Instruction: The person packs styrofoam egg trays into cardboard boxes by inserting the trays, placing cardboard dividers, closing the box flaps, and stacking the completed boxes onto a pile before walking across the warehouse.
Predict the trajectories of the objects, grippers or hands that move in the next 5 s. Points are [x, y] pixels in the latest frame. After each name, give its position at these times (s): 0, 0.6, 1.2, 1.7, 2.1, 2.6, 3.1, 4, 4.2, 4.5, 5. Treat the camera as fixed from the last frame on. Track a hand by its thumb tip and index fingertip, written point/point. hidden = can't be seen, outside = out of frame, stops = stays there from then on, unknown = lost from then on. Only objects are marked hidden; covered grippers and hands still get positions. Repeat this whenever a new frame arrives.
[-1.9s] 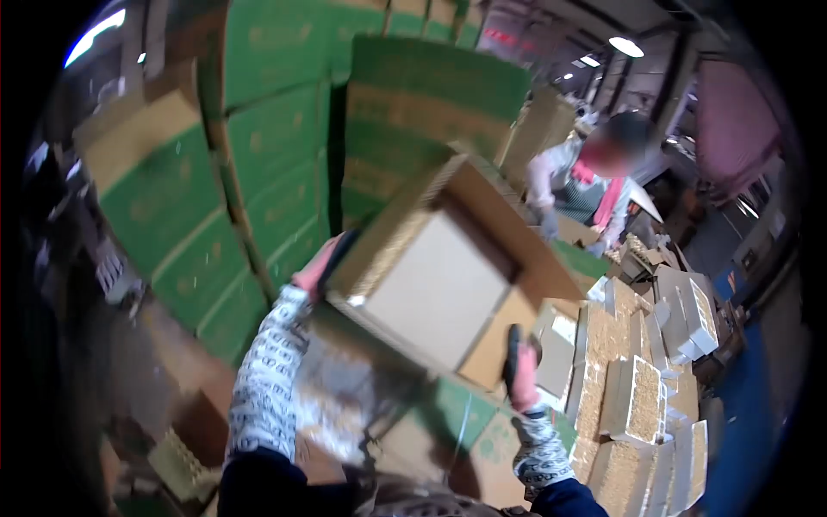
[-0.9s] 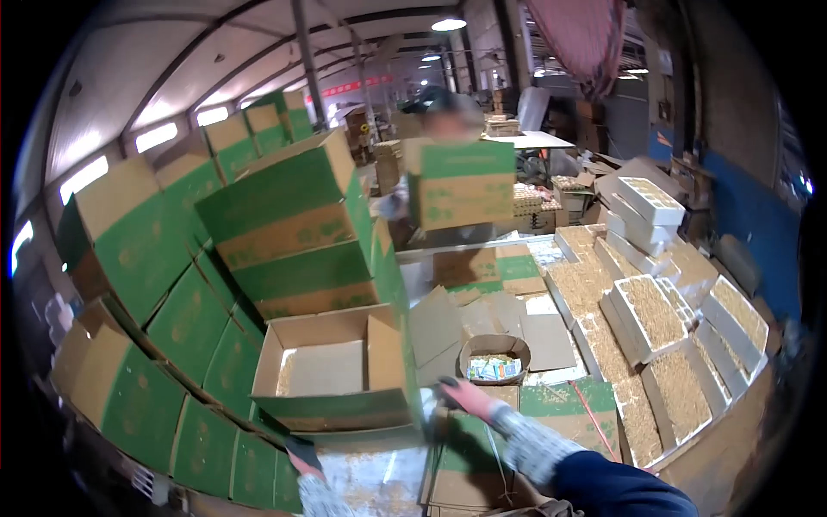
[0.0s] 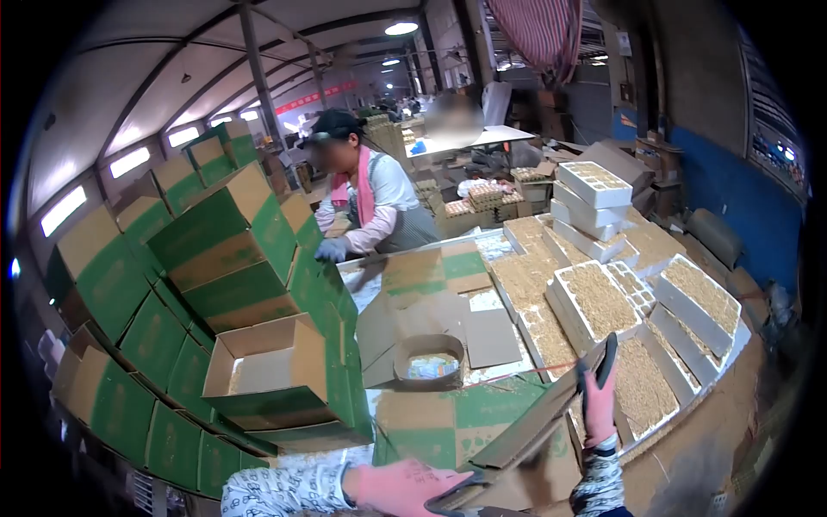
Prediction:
green and brown cardboard box: [530, 433] [445, 419] [438, 438] [449, 424] [477, 419] [468, 412] [485, 436] [458, 429] [456, 426] [454, 428] [449, 474]
red plastic strap: [532, 371] [532, 371] [532, 371] [532, 371] [551, 380] [543, 382] [640, 403] hidden hidden hidden hidden
styrofoam egg tray with husks: [646, 381] [646, 381] [646, 381] [646, 381] [646, 381] [646, 381] [646, 381] [633, 382] [633, 395] [627, 381] [461, 408]
left hand: [443, 512]/[465, 466] [396, 466]/[411, 436] [381, 419]/[364, 396] [323, 416]/[361, 405] [370, 411]/[365, 392] [384, 401]/[386, 386] [398, 467]/[400, 435] [368, 438]/[357, 420] [367, 440]/[364, 423] [374, 436]/[372, 416] [372, 434]/[387, 422]
right hand: [589, 368]/[614, 338] [462, 420]/[457, 407] [475, 406]/[494, 364] [523, 479]/[530, 451] [546, 475]/[547, 465] [538, 463]/[541, 449] [692, 513]/[691, 509] [643, 412]/[658, 416] [653, 430]/[678, 424] [658, 440]/[668, 423] [540, 417]/[537, 389]

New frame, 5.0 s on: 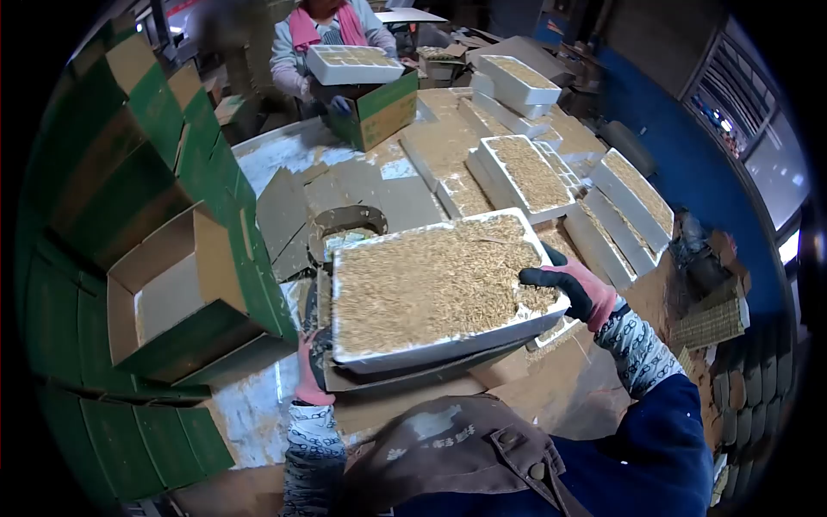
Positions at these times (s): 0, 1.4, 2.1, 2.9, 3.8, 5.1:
green and brown cardboard box: [413, 371] [406, 325] [417, 373] [413, 314] stops
styrofoam egg tray with husks: [439, 287] [407, 330] hidden hidden hidden hidden
styrofoam egg tray with husks: hidden [590, 264] [416, 297] [416, 310] stops
cardboard divider sheet: [411, 203] [411, 203] [411, 203] [411, 203] [445, 163] [426, 319]
left hand: [312, 342]/[323, 322] [305, 360]/[301, 340] [315, 357]/[300, 327] [323, 243]/[321, 236] [379, 303]/[379, 272] [363, 351]/[348, 324]
right hand: [533, 290]/[523, 257] [620, 307]/[627, 299] [514, 280]/[498, 258] [435, 201]/[440, 193] [527, 147]/[529, 131] [508, 279]/[500, 244]

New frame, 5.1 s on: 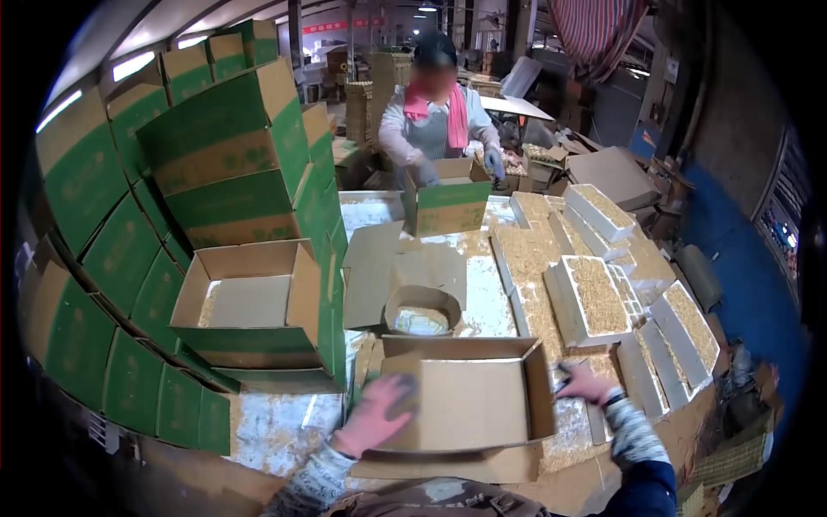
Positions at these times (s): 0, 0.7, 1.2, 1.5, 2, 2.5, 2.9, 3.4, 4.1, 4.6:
green and brown cardboard box: [459, 401] [483, 363] [429, 241] [343, 256] [280, 238] [224, 263] stops
green and brown cardboard box: hidden hidden [370, 421] [370, 421] [370, 421] [370, 421] [442, 414] [514, 422] [569, 401] [573, 400]
left hand: [406, 413]/[402, 388] [406, 430]/[403, 410] [173, 363]/[169, 345] [182, 335]/[193, 322] [193, 346]/[194, 337] [204, 377]/[200, 364] [347, 426]/[344, 415] [418, 452]/[407, 435] [476, 479]/[486, 429] [499, 470]/[499, 434]
right hand: [548, 391]/[552, 358] [571, 382]/[560, 375] [396, 305]/[398, 289] [366, 374]/[369, 356] [341, 297]/[344, 279] [341, 333]/[352, 317] [529, 432]/[546, 421] [566, 475]/[567, 466] [611, 409]/[605, 405] [670, 394]/[668, 393]

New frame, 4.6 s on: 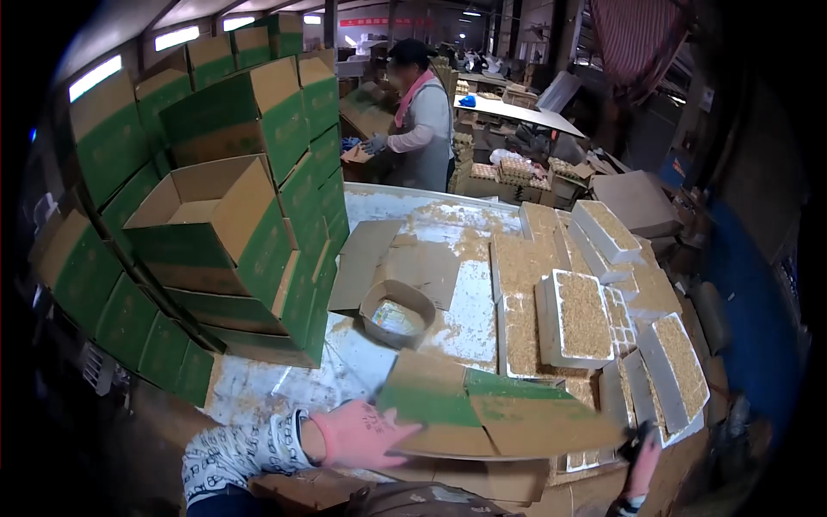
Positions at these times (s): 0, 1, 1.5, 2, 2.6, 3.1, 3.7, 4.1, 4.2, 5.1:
green and brown cardboard box: [498, 414] [521, 444] [490, 422] [498, 412] [516, 394] [511, 424] [511, 425] [462, 452] [475, 461] [503, 422]
styrofoam egg tray with husks: [675, 368] [675, 368] [675, 368] [675, 368] [675, 368] [675, 369] [665, 352] [512, 387] [510, 402] [478, 433]
left hand: [399, 462]/[413, 428] [447, 442]/[447, 424] [412, 466]/[441, 428] [438, 405]/[435, 359] [387, 358]/[397, 348] [440, 379]/[430, 360] [442, 372]/[435, 365] [414, 377]/[419, 356] [421, 379]/[422, 363] [443, 403]/[443, 379]
right hand: [635, 436]/[635, 434] [632, 439]/[650, 421] [497, 429]/[503, 389] [587, 343]/[598, 318] [532, 493]/[545, 476] [702, 408]/[700, 409] [685, 407]/[684, 395] [579, 450]/[589, 423] [577, 452]/[581, 427] [541, 451]/[552, 435]

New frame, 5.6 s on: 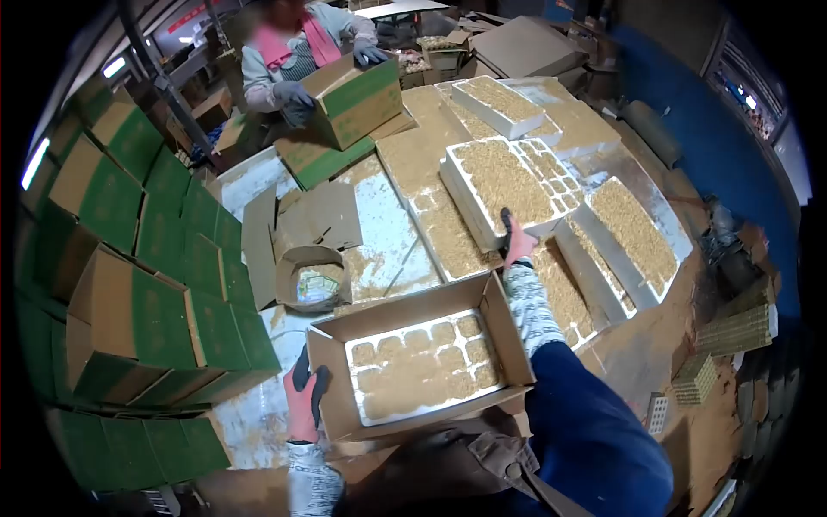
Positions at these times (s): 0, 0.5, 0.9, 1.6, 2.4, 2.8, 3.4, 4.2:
green and brown cardboard box: [416, 362] [420, 373] [436, 401] [420, 370] stops
styrofoam egg tray with husks: [499, 187] [441, 285] [407, 373] [416, 370] stops
round cardboard leaflet container: [314, 280] [314, 280] [314, 280] [314, 280] [377, 254] [388, 247] stops
gray plastic strap: hidden [256, 400] [256, 400] [286, 379] [263, 368] [320, 461] hidden hidden
small printed leaflet: hidden hidden hidden hidden hidden hidden [395, 242] [446, 248]
left hand: [319, 379]/[303, 362] [317, 366]/[315, 350] [321, 382]/[313, 365] [311, 396]/[302, 389] [307, 381]/[298, 371] [312, 479]/[308, 468] outside [284, 284]/[262, 270]
right hand: [510, 220]/[520, 236] [583, 322]/[565, 301] [482, 376]/[482, 343] [311, 278]/[314, 263] [372, 276]/[381, 259] [383, 251]/[389, 244] [392, 242]/[392, 231] [419, 233]/[420, 229]

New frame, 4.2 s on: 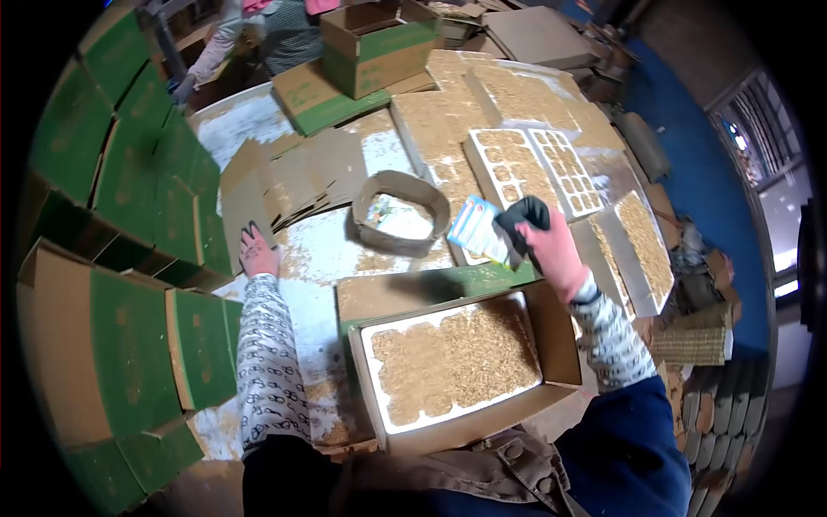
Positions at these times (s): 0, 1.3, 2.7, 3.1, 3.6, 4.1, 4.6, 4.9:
green and brown cardboard box: [463, 366] [463, 366] [457, 361] [433, 342] [302, 267] [285, 213] [276, 228] [276, 228]
small printed leaflet: [483, 230] [440, 334] [356, 298] stops
cardboard divider sheet: [246, 200] [354, 154] [241, 219] stops
bunch of cardboard divider sheets: [317, 172] [317, 172] [317, 172] [317, 172] [317, 172] [317, 172] [317, 172] [306, 143]
left hand: [276, 246]/[250, 227] [311, 342]/[295, 311] [356, 386]/[339, 367] [360, 388]/[348, 369] [232, 374]/[216, 338] [239, 280]/[243, 274] [379, 335]/[344, 312] [381, 334]/[355, 310]
right hand: [511, 221]/[505, 215] [497, 342]/[516, 312] [522, 345]/[520, 337] [504, 333]/[508, 332] [455, 234]/[439, 232] [343, 194]/[350, 174] [350, 130]/[347, 134] [301, 168]/[321, 167]

